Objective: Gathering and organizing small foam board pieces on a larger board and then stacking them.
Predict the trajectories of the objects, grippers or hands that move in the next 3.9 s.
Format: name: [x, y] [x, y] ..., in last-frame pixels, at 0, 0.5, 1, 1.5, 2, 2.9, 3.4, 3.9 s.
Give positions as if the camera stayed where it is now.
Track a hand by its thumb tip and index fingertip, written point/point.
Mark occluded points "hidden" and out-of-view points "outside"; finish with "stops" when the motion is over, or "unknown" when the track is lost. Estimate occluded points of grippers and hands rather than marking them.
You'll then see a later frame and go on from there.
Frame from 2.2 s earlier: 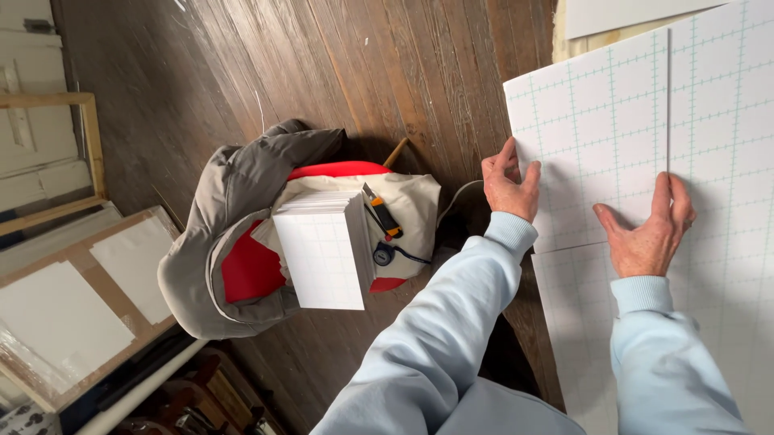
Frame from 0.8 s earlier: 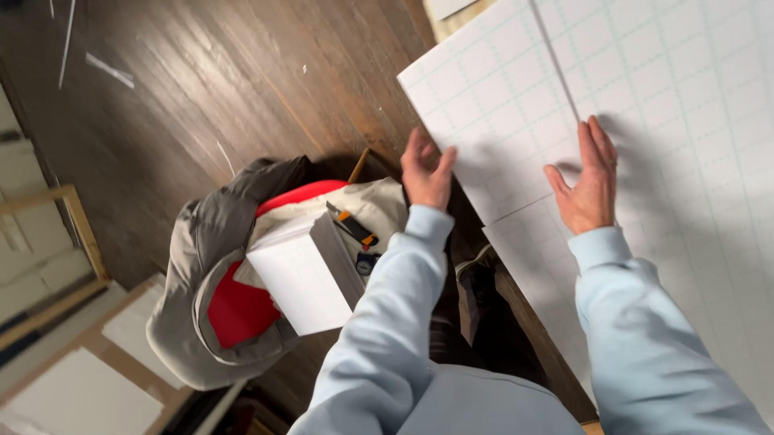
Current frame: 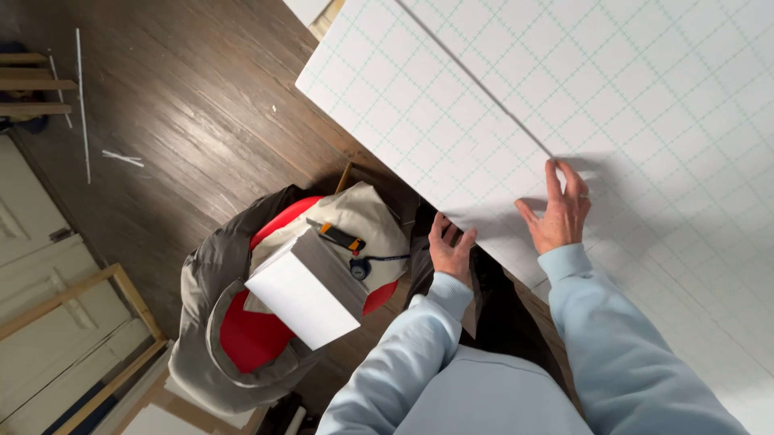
white gridded foam board piece: [484, 181] [503, 205] [496, 176] [515, 203] stops
white gridded foam board piece: [629, 290] [629, 290] [629, 290] [650, 319] [644, 318] [643, 320] [648, 300] [645, 302]
white gridded foam board piece: hidden hidden hidden [682, 369] [682, 369] [682, 369] [699, 354] [696, 363]
left hand: [474, 228]/[444, 210] [475, 228]/[443, 210] [462, 227]/[448, 218] [503, 285]/[493, 266] [505, 279]/[496, 264] [546, 316]/[535, 291] [674, 340]/[727, 326] [673, 336]/[728, 330]
right hand: [517, 206]/[549, 163] [516, 210]/[548, 167] [518, 212]/[552, 175] [561, 333]/[605, 302] [565, 329]/[606, 303] [633, 381]/[686, 375] [641, 388]/[680, 385] [651, 391]/[685, 390]

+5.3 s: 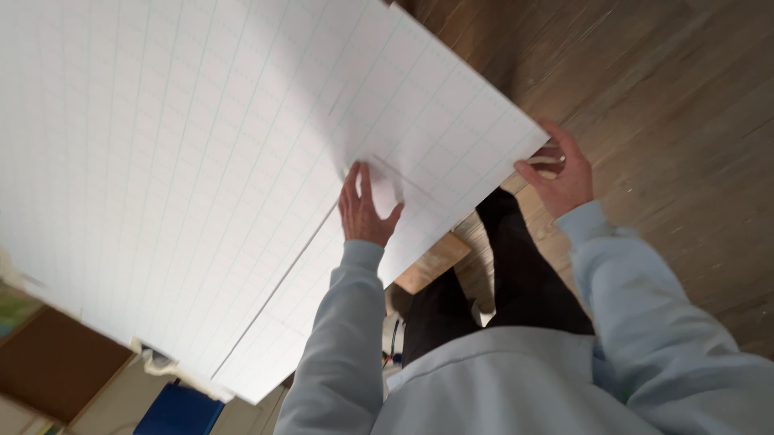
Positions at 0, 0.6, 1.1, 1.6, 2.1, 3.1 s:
white gridded foam board piece: [447, 115] [440, 119] [447, 110] [454, 179] [410, 197] [414, 211]
left hand: [402, 204]/[362, 160] [402, 209]/[371, 162] [390, 257]/[350, 231] [340, 297]/[317, 282] [366, 296]/[336, 284] [375, 284]/[356, 280]
right hand: [518, 161]/[540, 118] [516, 168]/[531, 126] [534, 143]/[543, 119] [494, 142]/[495, 132] [435, 163]/[428, 127] [403, 188]/[394, 150]

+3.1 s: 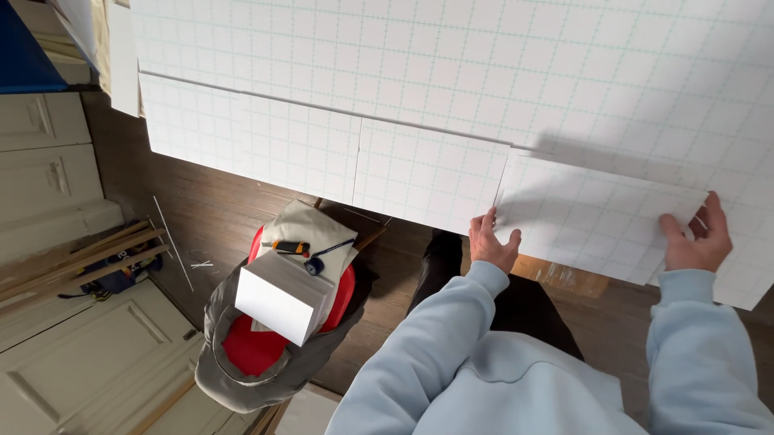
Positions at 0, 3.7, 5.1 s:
white gridded foam board piece: hidden [403, 156] [444, 160]
white gridded foam board piece: [599, 224] [686, 234] hidden
left hand: [518, 231]/[493, 205] [361, 199]/[360, 206] [200, 161]/[166, 166]
right hand: [664, 216]/[710, 191] [758, 291]/[760, 293] [561, 206]/[599, 195]

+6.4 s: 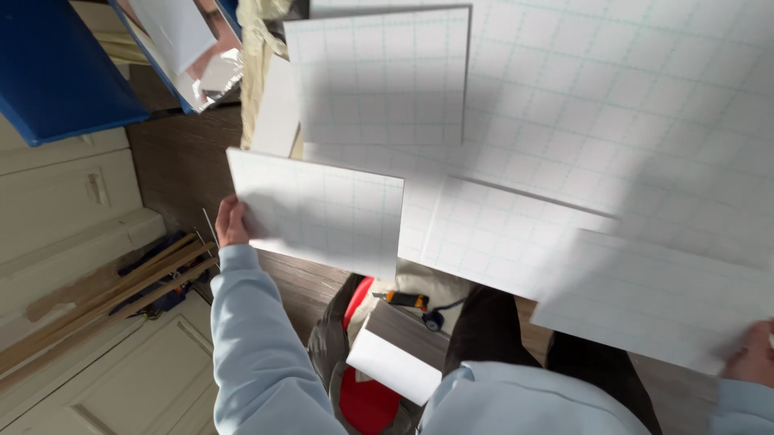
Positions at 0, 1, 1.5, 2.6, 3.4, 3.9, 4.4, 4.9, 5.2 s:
white gridded foam board piece: [377, 79] [377, 79] [391, 27] [573, 217] outside outside outside outside outside
white gridded foam board piece: [317, 211] [413, 99] [415, 94] [535, 270] outside outside outside outside outside
left hand: [249, 203]/[250, 192] [345, 112]/[304, 91] [350, 105]/[287, 92] [472, 257]/[444, 229] outside outside outside outside outside

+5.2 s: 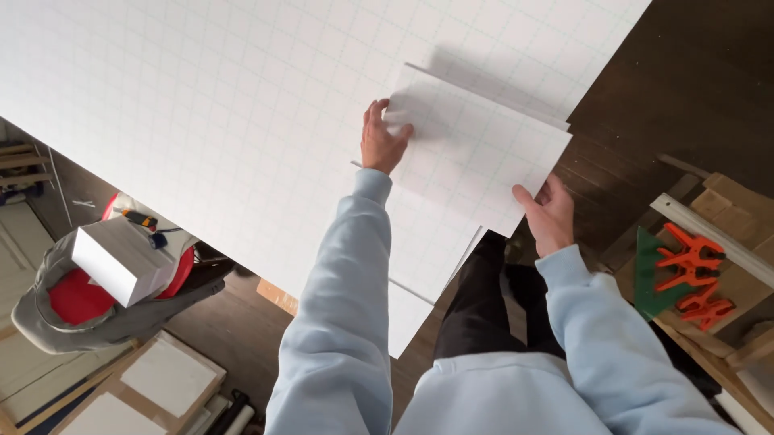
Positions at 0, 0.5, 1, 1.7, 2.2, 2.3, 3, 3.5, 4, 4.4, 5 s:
white gridded foam board piece: [484, 101] [546, 19] [539, 23] [530, 28] stops
white gridded foam board piece: [472, 151] [549, 4] outside outside outside outside outside outside hidden hidden hidden
white gridded foam board piece: [426, 242] [426, 242] [426, 242] [426, 242] [426, 242] [426, 242] [426, 242] [426, 242] [426, 242] [419, 219] [421, 220]
white gridded foam board piece: hidden hidden [538, 76] [469, 145] [471, 144] [467, 141] [467, 140] [461, 148] [471, 127] stops
white gridded foam board piece: [405, 314] [405, 314] [405, 314] [405, 314] [405, 314] [405, 314] [405, 314] [405, 314] [405, 314] [396, 290] [395, 284]
left hand: [411, 123]/[386, 96] outside outside [485, 180]/[429, 190] [467, 162]/[417, 166] [475, 148]/[420, 148] [582, 137]/[530, 89] [596, 115]/[537, 80] [496, 187]/[435, 194] [396, 317]/[372, 340] [398, 325]/[371, 339]
right hand: [517, 185]/[531, 167] [591, 68]/[601, 50] [657, 5]/outside outside outside outside outside outside [570, 6]/outside [450, 255]/[415, 216] [435, 271]/[407, 219]

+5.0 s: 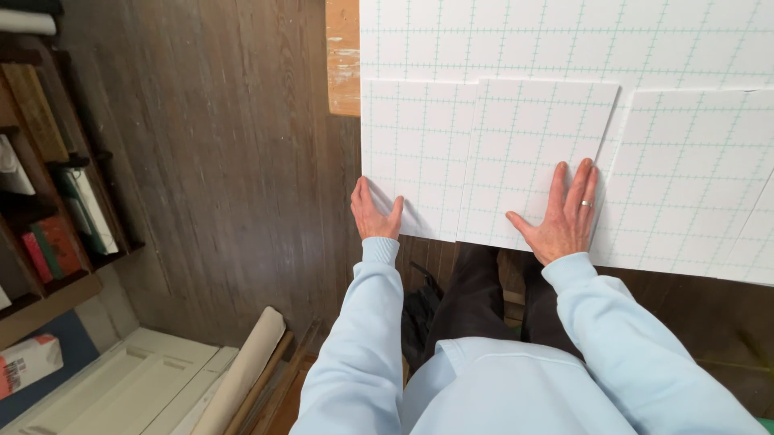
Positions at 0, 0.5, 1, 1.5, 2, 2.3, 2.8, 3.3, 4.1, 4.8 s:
white gridded foam board piece: [756, 236] [756, 236] [756, 236] [756, 236] [756, 236] [756, 236] [756, 236] [756, 236] outside outside
white gridded foam board piece: [683, 181] [683, 181] [683, 181] [683, 181] [683, 181] [677, 175] [660, 171] [643, 164] [655, 166] [655, 166]
left hand: [401, 198]/[362, 176] [418, 229]/[373, 176] [417, 232]/[383, 177] [416, 231]/[384, 179] [445, 249]/[424, 189] [478, 253]/[481, 193] [474, 244]/[485, 193] [474, 244]/[484, 190] [486, 241]/[493, 189] [512, 237]/[496, 190]
right hand: [509, 216]/[566, 163] [516, 216]/[572, 161] [527, 159]/[576, 82] [525, 158]/[582, 81] [560, 180]/[635, 129] [628, 211]/[716, 190] [609, 212]/[701, 191] [622, 233]/[692, 201] [700, 241]/outside outside

